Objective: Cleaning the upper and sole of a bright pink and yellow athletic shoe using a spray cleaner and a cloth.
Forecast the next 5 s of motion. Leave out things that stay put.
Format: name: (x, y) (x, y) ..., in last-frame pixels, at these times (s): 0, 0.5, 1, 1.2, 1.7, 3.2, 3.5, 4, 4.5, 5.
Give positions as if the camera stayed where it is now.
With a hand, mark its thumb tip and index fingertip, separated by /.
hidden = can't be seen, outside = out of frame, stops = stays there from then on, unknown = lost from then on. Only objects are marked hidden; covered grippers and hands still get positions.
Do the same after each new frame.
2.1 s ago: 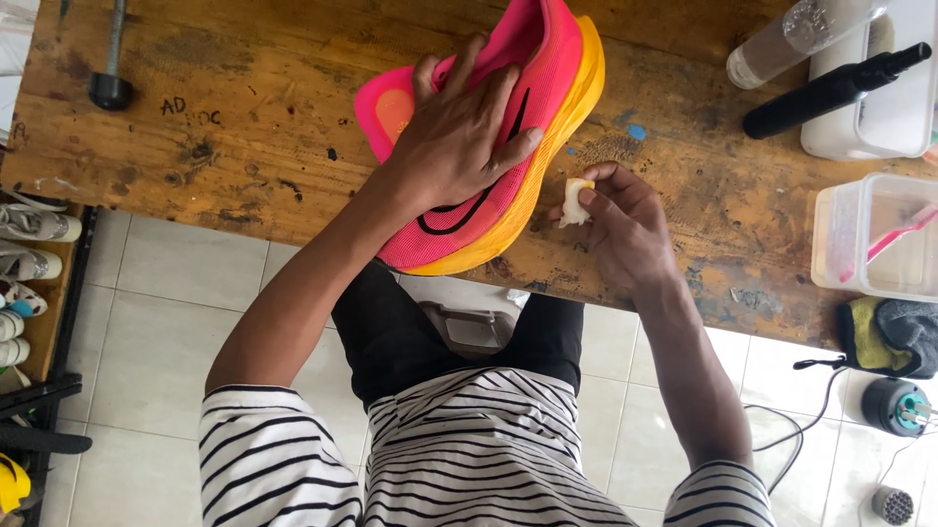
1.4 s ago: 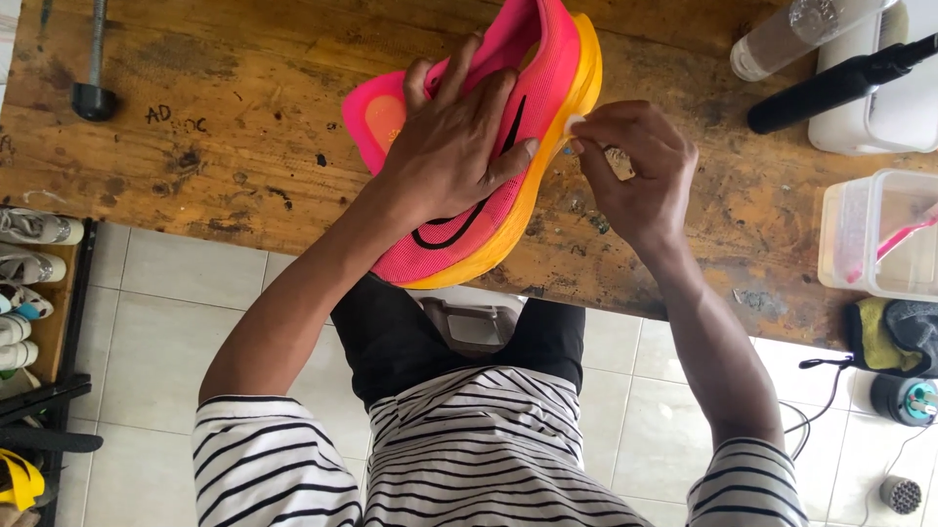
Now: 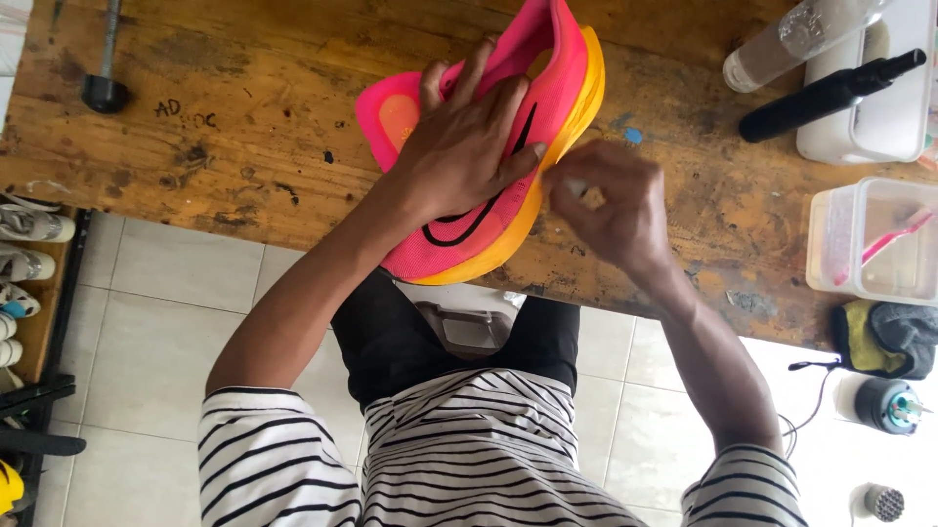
small yellow-stained white cotton pad: (575, 186) (579, 177) (571, 183) (565, 183) (575, 157) hidden hidden (551, 143) hidden hidden
right hand: (554, 174)/(543, 181) (564, 163)/(554, 168) (581, 185)/(572, 173) (582, 184)/(564, 168) (565, 171)/(573, 144) (544, 175)/(542, 181) (541, 178)/(539, 169) (563, 133)/(554, 133) (566, 155)/(553, 164) (553, 165)/(549, 172)

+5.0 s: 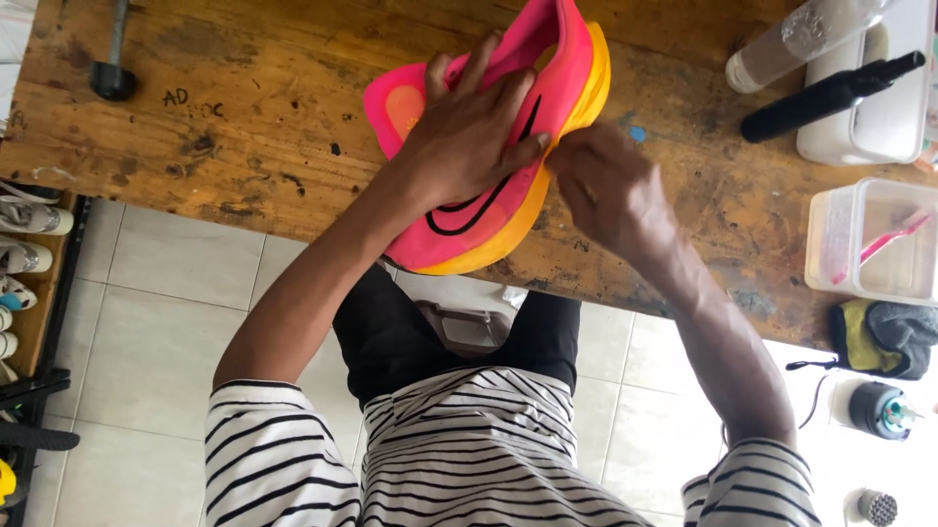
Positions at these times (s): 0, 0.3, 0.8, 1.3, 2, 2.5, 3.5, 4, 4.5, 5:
left hand: (550, 136)/(541, 62) (547, 134)/(528, 73) (542, 128)/(524, 73) (541, 128)/(524, 73) (546, 132)/(527, 78) (550, 138)/(532, 76) (556, 139)/(531, 82) (549, 134)/(531, 70) (545, 129)/(533, 63) (540, 122)/(523, 71)
right hand: (558, 159)/(554, 166) (550, 161)/(550, 163) (568, 143)/(552, 148) (568, 148)/(555, 148) (563, 156)/(556, 163) (565, 155)/(553, 159) (558, 170)/(546, 170) (543, 191)/(533, 194) (563, 181)/(547, 191) (565, 181)/(546, 189)

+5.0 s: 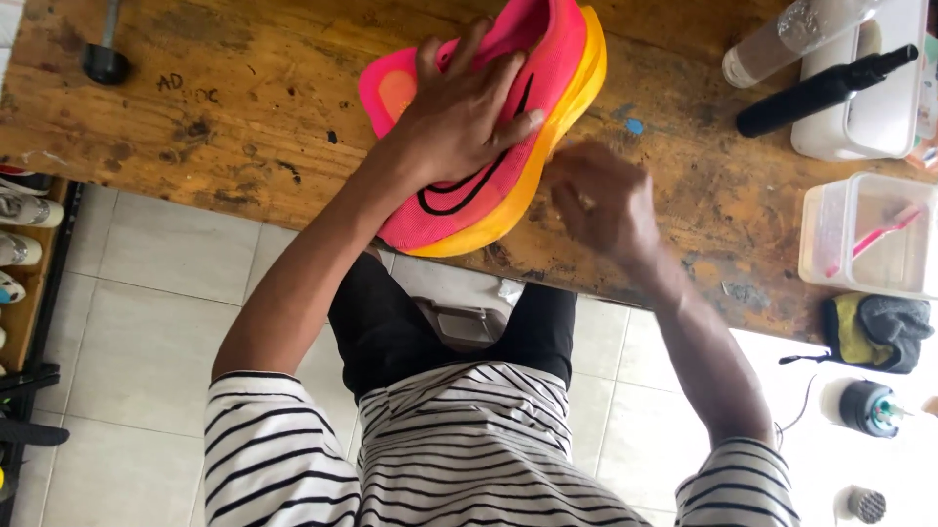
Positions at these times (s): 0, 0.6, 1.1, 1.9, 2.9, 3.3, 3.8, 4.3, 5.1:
pink and yellow athletic shoe: (501, 122) (507, 129) (508, 129) (510, 129) (510, 130) (513, 134) (510, 134) (553, 98) (538, 122)
small yellow-stained white cotton pad: hidden hidden hidden hidden (539, 212) (573, 215) (609, 219) (634, 243) (598, 265)
left hand: (538, 110)/(521, 59) (544, 123)/(525, 65) (547, 124)/(533, 57) (548, 123)/(536, 52) (546, 123)/(529, 61) (555, 133)/(547, 56) (554, 135)/(546, 81) (510, 96)/(529, 98) (591, 230)/(562, 190)
right hand: (562, 170)/(543, 178) (525, 213)/(515, 227) (540, 217)/(525, 225) (545, 221)/(538, 219) (548, 204)/(530, 210) (510, 249)/(506, 242) (612, 213)/(610, 206) (641, 236)/(640, 227) (594, 265)/(601, 259)

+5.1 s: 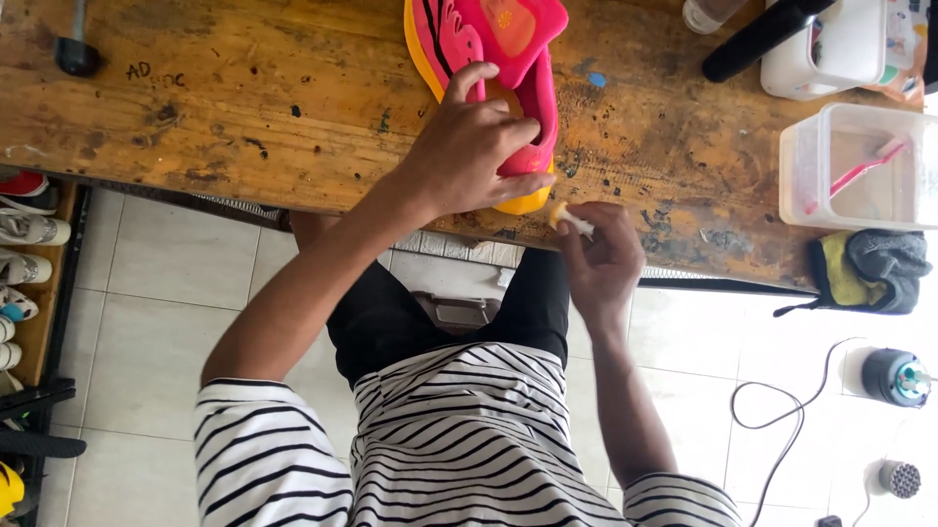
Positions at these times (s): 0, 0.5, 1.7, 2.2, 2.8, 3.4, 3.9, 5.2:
pink and yellow athletic shoe: (491, 76) (489, 77) (485, 81) (487, 82) (487, 83) (476, 89) (468, 122) (457, 158)
small yellow-stained white cotton pad: (567, 218) (515, 228) (525, 223) (536, 229) (547, 225) (553, 244) (554, 261) (522, 248)
left hand: (555, 182)/(524, 146) (564, 158)/(542, 153) (560, 161)/(542, 155) (560, 163)/(541, 155) (559, 162)/(545, 153) (502, 123)/(485, 144) (450, 175)/(444, 181) (416, 231)/(414, 232)
right hand: (563, 219)/(570, 212) (524, 233)/(516, 238) (530, 220)/(534, 227) (537, 216)/(537, 223) (543, 218)/(544, 221) (565, 247)/(566, 236) (570, 267)/(569, 240) (518, 252)/(524, 242)

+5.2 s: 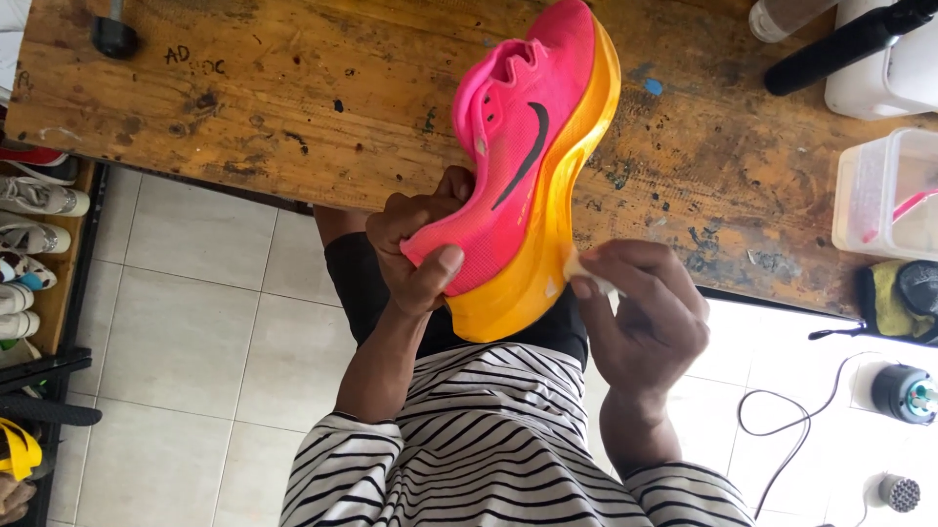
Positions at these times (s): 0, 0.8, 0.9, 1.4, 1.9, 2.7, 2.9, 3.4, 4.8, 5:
pink and yellow athletic shoe: (520, 173) (522, 178) (521, 175) (515, 179) (491, 157) (454, 152) (446, 145) (437, 151) (512, 186) (516, 184)
small yellow-stained white cotton pad: (582, 271) (570, 197) (600, 183) (546, 268) (465, 341) (470, 291) (460, 313) (526, 214) (564, 206) (574, 191)
left hand: (471, 246)/(468, 246) (461, 260)/(447, 270) (455, 257)/(438, 267) (437, 258)/(421, 271) (403, 231)/(405, 227) (386, 230)/(396, 163) (379, 214)/(391, 156) (333, 197)/(353, 168) (417, 202)/(437, 196) (416, 206)/(441, 198)
right hand: (577, 275)/(584, 265) (571, 194)/(571, 189) (600, 188)/(599, 176) (559, 281)/(550, 295) (487, 352)/(467, 354) (472, 316)/(472, 316) (468, 331)/(463, 334) (530, 230)/(535, 191) (570, 222)/(576, 202) (573, 205)/(585, 190)

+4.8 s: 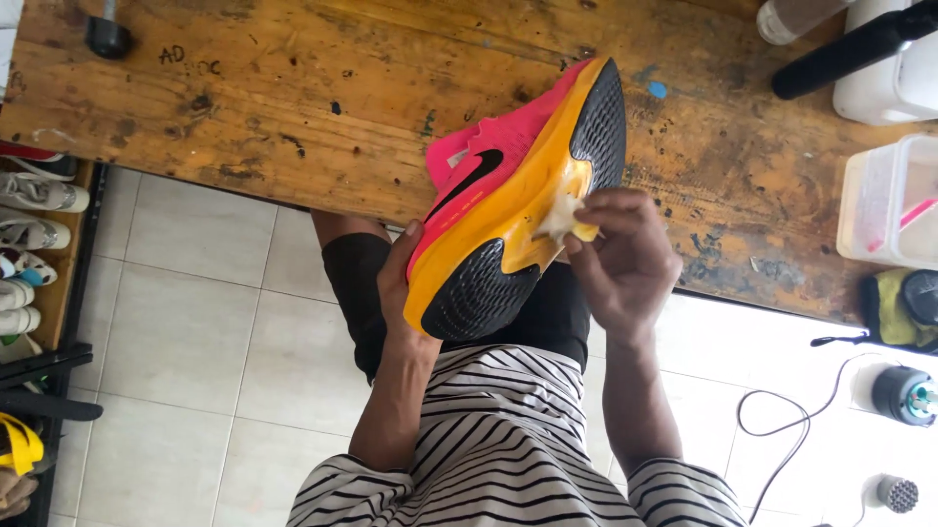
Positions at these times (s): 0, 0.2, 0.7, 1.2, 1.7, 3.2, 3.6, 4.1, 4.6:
pink and yellow athletic shoe: (513, 198) (517, 195) (522, 192) (520, 183) (516, 179) (524, 171) (530, 175) (526, 173) (522, 178)
small yellow-stained white cotton pad: (566, 218) (577, 202) (547, 224) (548, 208) (555, 219) (547, 238) (549, 232) (564, 204) (521, 257)
left hand: (417, 214)/(437, 208) (415, 218)/(441, 209) (418, 216)/(439, 214) (418, 204)/(437, 207) (414, 198)/(435, 196) (423, 194)/(440, 192) (430, 207)/(446, 209) (447, 240)/(440, 212) (452, 242)/(439, 210)
right hand: (571, 234)/(578, 214) (575, 216)/(588, 201) (537, 231)/(540, 237) (552, 203)/(550, 213) (541, 234)/(549, 218) (563, 234)/(558, 244) (560, 231)/(555, 236) (580, 189)/(575, 199) (537, 243)/(528, 256)

